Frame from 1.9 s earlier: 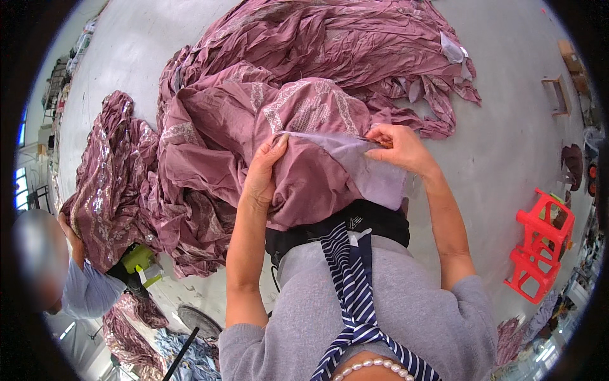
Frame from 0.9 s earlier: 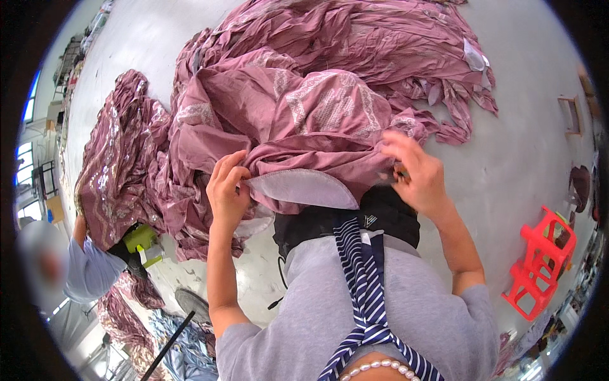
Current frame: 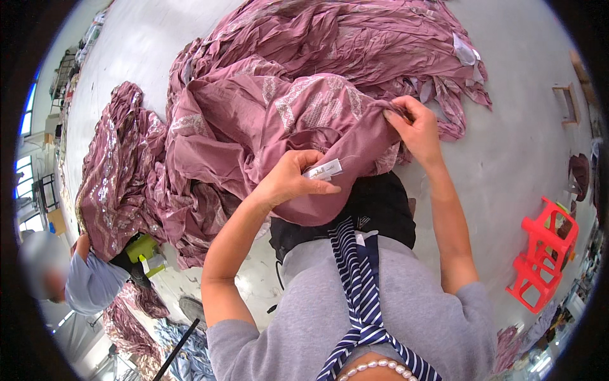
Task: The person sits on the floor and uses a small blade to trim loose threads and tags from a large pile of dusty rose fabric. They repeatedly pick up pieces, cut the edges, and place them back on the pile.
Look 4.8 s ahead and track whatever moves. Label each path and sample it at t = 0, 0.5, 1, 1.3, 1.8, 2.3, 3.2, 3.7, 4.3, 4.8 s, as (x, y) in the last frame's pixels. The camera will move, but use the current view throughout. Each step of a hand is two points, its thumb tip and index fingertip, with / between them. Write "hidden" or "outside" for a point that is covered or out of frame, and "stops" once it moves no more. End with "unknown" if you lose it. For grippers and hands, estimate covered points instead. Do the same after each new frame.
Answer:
small thread snips: (403, 113) (360, 163) (354, 153) (352, 155) (360, 165) (348, 172) (318, 173) (333, 167) (389, 155) (326, 175)
dusty rose embroidered garment: (290, 133) (279, 139) (273, 137) (273, 138) (268, 140) (266, 143) (253, 145) (254, 145) (268, 131) (262, 159)
left hand: (335, 190)/(330, 171) (336, 184)/(334, 158) (342, 187)/(342, 157) (342, 190)/(342, 161) (323, 194)/(330, 152) (320, 193)/(329, 150) (305, 200)/(317, 127) (307, 202)/(317, 125) (294, 200)/(299, 150) (157, 218)/(150, 203)
right hand: (385, 114)/(391, 109) (357, 172)/(370, 158) (351, 164)/(366, 150) (351, 164)/(365, 150) (358, 174)/(369, 159) (347, 180)/(360, 166) (320, 184)/(332, 168) (325, 173)/(328, 151) (372, 164)/(367, 153) (334, 173)/(321, 136)

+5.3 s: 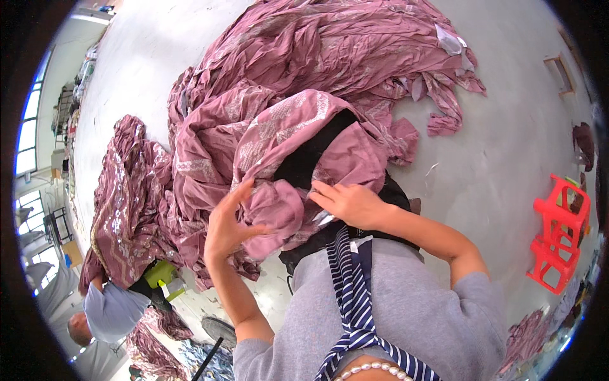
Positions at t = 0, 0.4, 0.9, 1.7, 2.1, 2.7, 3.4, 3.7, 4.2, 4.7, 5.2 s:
small thread snips: (325, 217) (409, 154) (411, 141) (379, 162) (374, 169) (378, 172) (377, 174) (383, 177) (377, 180) (375, 173) (380, 165)
dusty rose embroidered garment: (271, 157) (278, 152) (280, 159) (263, 154) (261, 156) (262, 157) (261, 160) stops
left hand: (264, 221)/(251, 186) (358, 175)/(363, 160) (289, 160)/(293, 148) (351, 174)/(345, 160) (342, 173)/(345, 165) (352, 181)/(356, 176) (353, 187)/(358, 182) (354, 188)/(358, 183) (356, 189)/(360, 183) (350, 188)/(355, 183) (344, 172)/(336, 151)
right hand: (334, 207)/(318, 193) (400, 152)/(399, 153) (401, 142)/(398, 146) (366, 159)/(364, 154) (365, 169)/(370, 157) (380, 174)/(385, 170) (379, 177)/(386, 172) (383, 179)/(389, 174) (380, 183)/(387, 175) (381, 171)/(386, 169) (360, 168)/(366, 164)

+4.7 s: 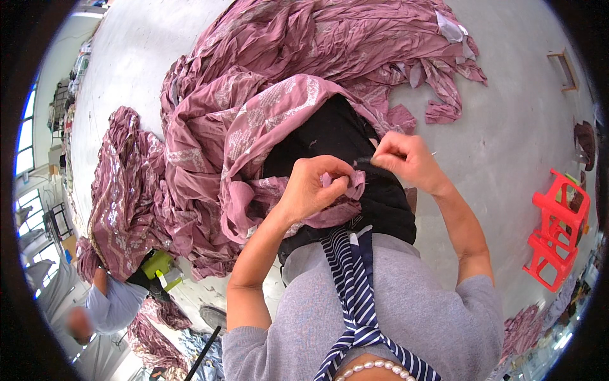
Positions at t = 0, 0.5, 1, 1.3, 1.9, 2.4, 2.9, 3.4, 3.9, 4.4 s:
small thread snips: (367, 162) (372, 153) (375, 144) (381, 131) (367, 151) (360, 152) (366, 134) (360, 165) (353, 112) (375, 99)
dusty rose embroidered garment: (249, 150) (247, 152) (245, 156) (245, 155) (248, 154) (248, 151) (247, 153) (236, 170) (240, 158) (262, 153)
left hand: (342, 177)/(347, 172) (335, 161)/(327, 139) (315, 167)/(325, 164) (318, 160)/(324, 159) (318, 145)/(325, 147) (319, 146)/(326, 149) (320, 145)/(327, 149) (237, 172)/(235, 164) (263, 161)/(245, 145) (313, 214)/(314, 207)
right hand: (374, 160)/(379, 157) (351, 156)/(358, 152) (363, 153)/(362, 159) (368, 143)/(366, 150) (363, 156)/(373, 146) (354, 156)/(364, 147) (358, 149)/(369, 131) (355, 169)/(356, 160) (340, 119)/(343, 116) (365, 89)/(361, 102)

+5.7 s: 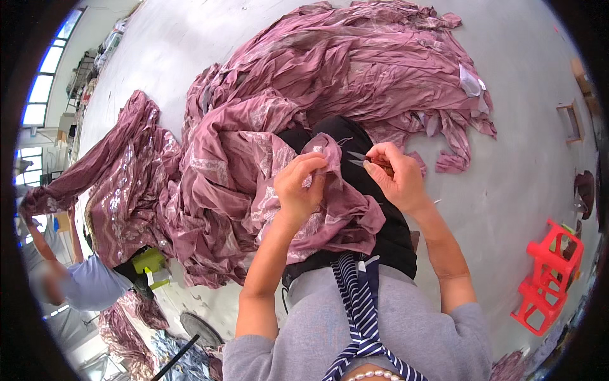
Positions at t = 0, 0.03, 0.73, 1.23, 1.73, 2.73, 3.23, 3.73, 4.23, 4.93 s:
small thread snips: (366, 160) (366, 162) (361, 171) (390, 168) (363, 176) (388, 152) (391, 148) (381, 162) (378, 159) (372, 159)
left hand: (322, 166)/(322, 161) (322, 168)/(323, 163) (329, 177)/(328, 173) (327, 179)/(325, 173) (330, 182)/(328, 177) (317, 177)/(332, 171) (329, 165)/(344, 161) (319, 160)/(337, 150) (319, 162)/(337, 152) (324, 164)/(342, 157)
right hand: (364, 168)/(373, 156) (364, 168)/(372, 158) (360, 178)/(371, 168) (380, 164)/(381, 155) (359, 182)/(370, 174) (371, 160)/(372, 164) (375, 152)/(377, 153) (377, 165)/(385, 153) stops

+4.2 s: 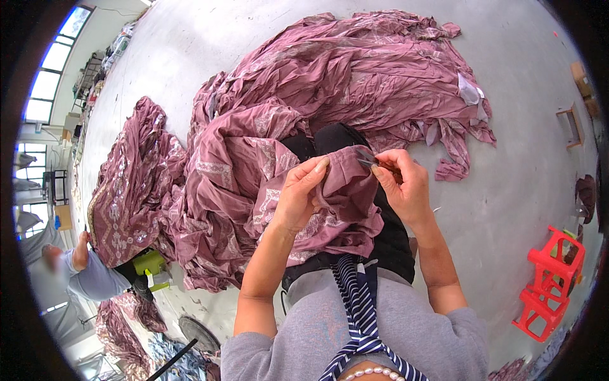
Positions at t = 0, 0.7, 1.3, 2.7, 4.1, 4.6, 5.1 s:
small thread snips: (375, 163) (369, 162) (427, 137) hidden (417, 164) (329, 217) (384, 157)
dusty rose embroidered garment: (271, 189) (272, 191) (277, 193) (221, 194) stops
dusty rose embroidered garment: hidden hidden hidden (380, 117) (404, 116) (356, 148) (313, 197)
left hand: (319, 165)/(336, 156) (324, 167)/(341, 161) (259, 185)/(254, 173) (206, 253)/(201, 246) (260, 202)/(261, 198) (377, 205)/(377, 175) (263, 223)/(270, 214)
right hand: (373, 167)/(381, 158) (370, 166)/(379, 156) (428, 142)/(426, 139) (381, 182)/(386, 180) (408, 170)/(410, 170) (316, 235)/(313, 225) (364, 163)/(363, 153)

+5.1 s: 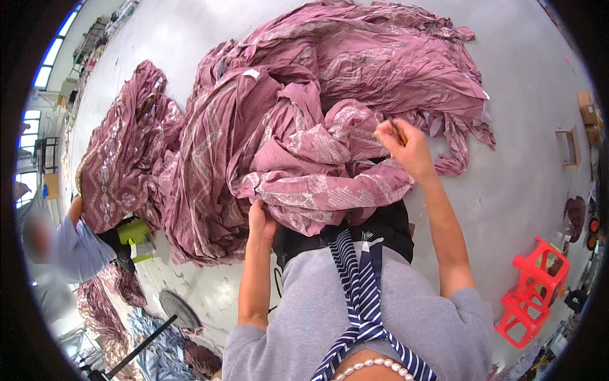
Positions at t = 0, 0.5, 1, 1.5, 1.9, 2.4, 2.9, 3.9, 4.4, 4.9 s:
small thread snips: (398, 132) (449, 109) (290, 227) (279, 276) (328, 193) (319, 113) (328, 147) (331, 139) (354, 125) (382, 106)
dusty rose embroidered garment: (319, 167) (317, 173) (317, 151) (317, 169) (323, 165) (318, 182) (315, 184) (316, 185) (321, 183) (326, 177)
left hand: (260, 192)/(268, 184) (266, 200)/(278, 190) (305, 224)/(306, 210) (300, 117)/(295, 93) (305, 133)/(309, 128) (305, 140)/(300, 134) (297, 126)/(291, 123) (302, 126)/(293, 122) (293, 130)/(309, 123) (314, 129)/(325, 120)
right hand: (378, 136)/(377, 126) (420, 121)/(420, 116) (293, 214)/(287, 206) (289, 274)/(283, 270) (329, 197)/(317, 186) (318, 119)/(322, 113) (332, 142)/(332, 129) (332, 139)/(333, 116) (344, 126)/(346, 110) (359, 104)/(362, 105)

